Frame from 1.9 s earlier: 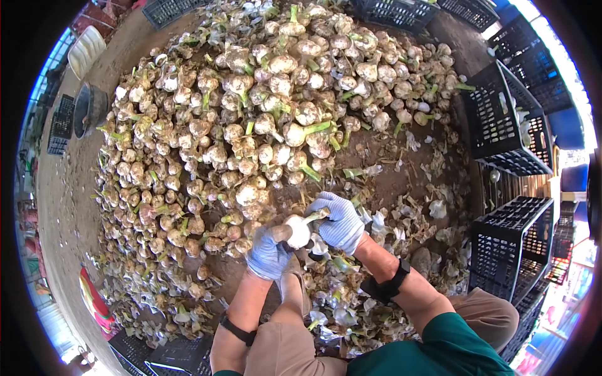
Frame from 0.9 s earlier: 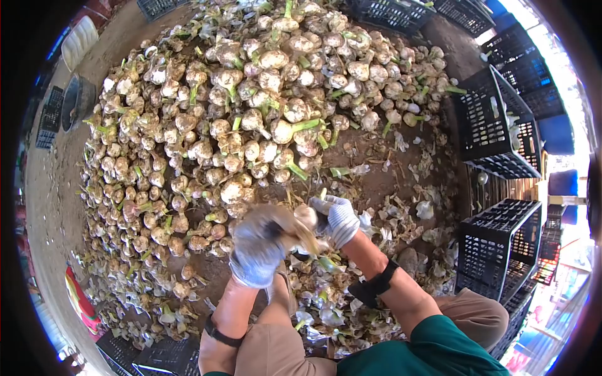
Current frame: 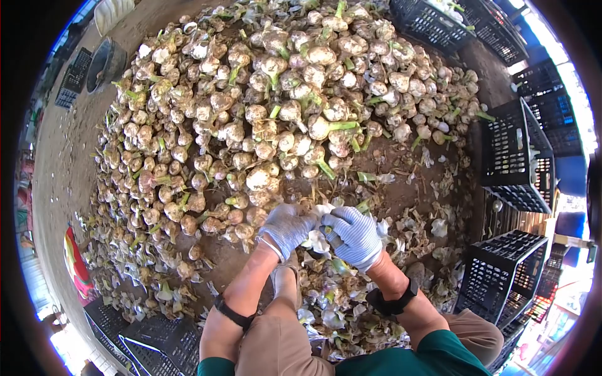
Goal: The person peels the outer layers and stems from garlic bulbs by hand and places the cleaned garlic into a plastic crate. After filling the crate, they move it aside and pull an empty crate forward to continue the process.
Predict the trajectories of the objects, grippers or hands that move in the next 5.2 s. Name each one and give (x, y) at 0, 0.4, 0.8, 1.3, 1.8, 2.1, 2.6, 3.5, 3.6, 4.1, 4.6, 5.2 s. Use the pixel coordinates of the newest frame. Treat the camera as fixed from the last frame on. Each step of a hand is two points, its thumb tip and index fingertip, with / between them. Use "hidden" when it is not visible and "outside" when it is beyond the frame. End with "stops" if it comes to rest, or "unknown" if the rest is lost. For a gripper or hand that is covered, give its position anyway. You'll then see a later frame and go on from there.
small garlic bulb with thin stem: (323, 216) (320, 219) (324, 216) (335, 210) (334, 230) (338, 208) (323, 225) (112, 192) (114, 176) stops
large garlic bulb with green stem: (318, 128) (318, 128) (318, 128) (318, 128) (318, 128) (318, 128) (318, 128) (318, 128) (318, 128) (316, 137) (323, 190) (332, 211)
left hand: (321, 215)/(308, 226) (305, 218)/(304, 226) (316, 220)/(317, 217) (319, 234)/(312, 221) (320, 246)/(324, 240) (300, 257)/(298, 252) (320, 251)/(298, 202) (108, 209)/(117, 191) (142, 195)/(152, 186) (282, 163)/(265, 147) (323, 207)/(314, 174) (336, 230)/(337, 192)
right hand: (330, 229)/(326, 218) (337, 215)/(336, 212) (341, 205)/(335, 203) (341, 207)/(329, 200) (334, 220)/(320, 221) (344, 206)/(334, 203) (326, 223)/(310, 212) (312, 199)/(309, 197) (316, 176)/(319, 161) (327, 150)/(315, 125) (344, 198)/(323, 167) (346, 191)/(351, 172)

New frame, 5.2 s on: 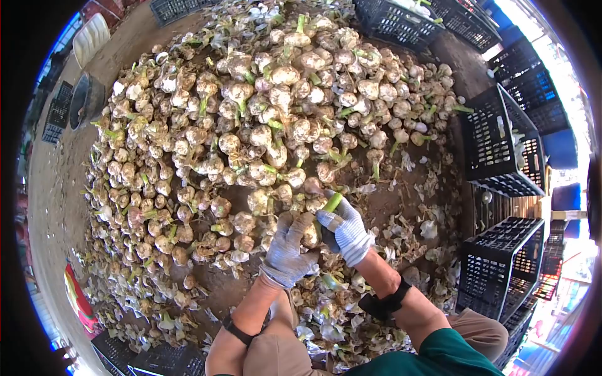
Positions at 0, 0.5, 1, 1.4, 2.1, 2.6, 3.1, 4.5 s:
large garlic bulb with green stem: (309, 232) (305, 234) (298, 233) (293, 236) (345, 223) (340, 222) (341, 219) (553, 198)
left hand: (316, 250)/(311, 214) (305, 251)/(304, 214) (299, 230)/(298, 217) (273, 219)/(293, 225) (299, 225)/(288, 211) (325, 230)/(320, 211) (328, 230)/(327, 236) (329, 282)/(322, 269)
right hand: (319, 212)/(324, 192) (333, 228)/(331, 197) (323, 239)/(313, 227) (325, 231)/(332, 201) (357, 210)/(350, 211) (358, 213)/(355, 212) (365, 208)/(360, 207) (565, 194)/(562, 202)

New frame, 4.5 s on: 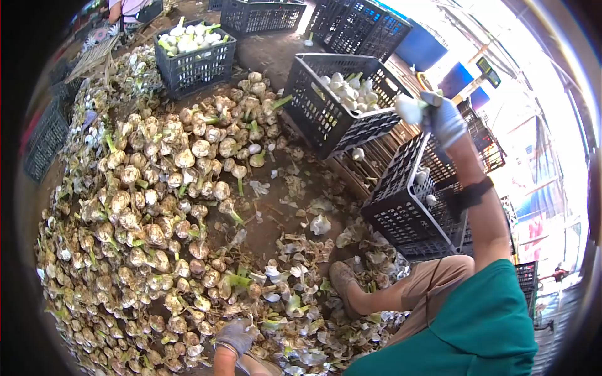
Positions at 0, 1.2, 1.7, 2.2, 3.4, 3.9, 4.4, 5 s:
black plastic crate: (420, 199) (420, 199) (416, 196) (358, 189) (331, 209) stops
small garlic bulb with pale stem: hidden hidden hidden hidden (189, 319) (191, 319) (182, 318) (193, 332)
left hand: (256, 331)/(247, 323) (252, 326)/(245, 318) (242, 344)/(236, 334) (232, 346)/(226, 337) (202, 327)/(185, 311) (203, 325)/(186, 312) (188, 324)/(176, 309) (175, 331)/(191, 325)
right hand: (420, 94)/(423, 103) (377, 115)/(375, 106) (415, 200)/(414, 194) (307, 163)/(319, 152) (188, 308)/(185, 291) (196, 308)/(184, 289) (191, 313)/(180, 293) (205, 321)/(190, 310)

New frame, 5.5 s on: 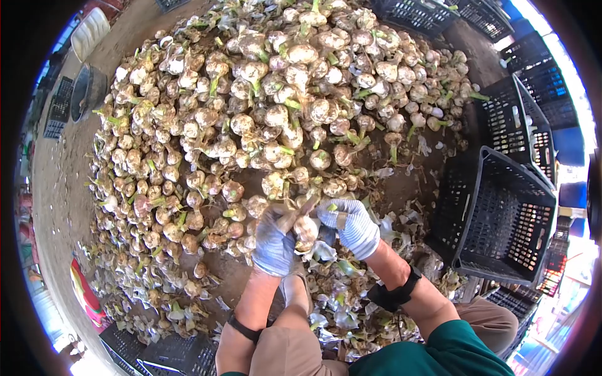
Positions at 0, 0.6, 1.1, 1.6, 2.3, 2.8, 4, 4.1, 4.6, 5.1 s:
small garlic bulb with pale stem: (305, 228) (318, 201) (308, 215) (320, 209) (333, 201) (555, 127) hidden hidden hidden hidden
garlic bulb with thick green stem: hidden hidden hidden hidden hidden hidden (323, 229) (323, 231) (313, 233) (300, 219)
left hand: (289, 216)/(288, 212) (327, 266)/(330, 260) (304, 219)/(301, 227) (292, 229)/(299, 229) (304, 233)/(309, 236) (339, 288)/(331, 290) (338, 246)/(317, 208) (338, 247)/(321, 207) (307, 232)/(308, 206) (305, 225)/(299, 208)
right hand: (320, 214)/(315, 212) (337, 191)/(333, 193) (318, 227)/(318, 216) (339, 200)/(332, 204) (350, 197)/(341, 199) (501, 153)/(480, 132) (328, 212)/(333, 189) (329, 213)/(333, 190) (337, 228)/(328, 197) (322, 227)/(317, 219)

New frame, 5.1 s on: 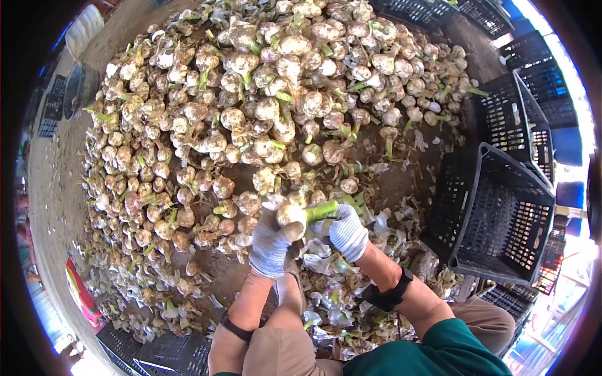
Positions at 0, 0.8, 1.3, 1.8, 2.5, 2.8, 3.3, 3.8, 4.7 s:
garlic bulb with thick green stem: (291, 217) (311, 241) (325, 205) (313, 210) (309, 213) (311, 214) (530, 191) (478, 201) (478, 201)
garlic bulb with long green stem: (333, 151) (333, 151) (333, 151) (333, 151) (333, 151) (333, 151) (333, 151) (316, 192) (300, 217)
left hand: (296, 223)/(290, 206) (291, 218)/(288, 197) (320, 273)/(326, 263) (306, 225)/(305, 225) (301, 219)/(304, 217) (289, 238)/(300, 226) (324, 297)/(317, 291) (314, 225)/(301, 190) (315, 235)/(302, 200)
right hand: (314, 225)/(309, 216) (322, 219)/(319, 220) (344, 182)/(342, 183) (333, 200)/(329, 197) (330, 205)/(329, 204) (328, 201)/(310, 202) (424, 152)/(405, 141) (338, 173)/(335, 173) (321, 213)/(316, 187)

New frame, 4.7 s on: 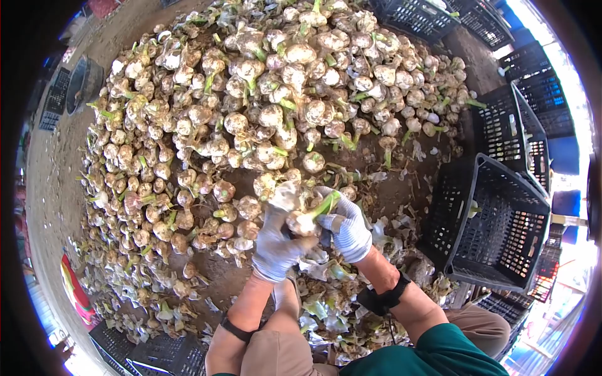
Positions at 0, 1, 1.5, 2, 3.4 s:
garlic bulb with long green stem: (301, 223) (298, 225) (286, 223) (288, 223) (290, 231)
left hand: (316, 240)/(303, 205) (315, 236)/(289, 207) (279, 222)/(296, 212) (289, 230)/(287, 209) (294, 240)/(289, 212)
right hand: (322, 219)/(317, 194) (314, 211)/(309, 196) (308, 229)/(305, 205) (312, 231)/(307, 217) (338, 209)/(341, 175)

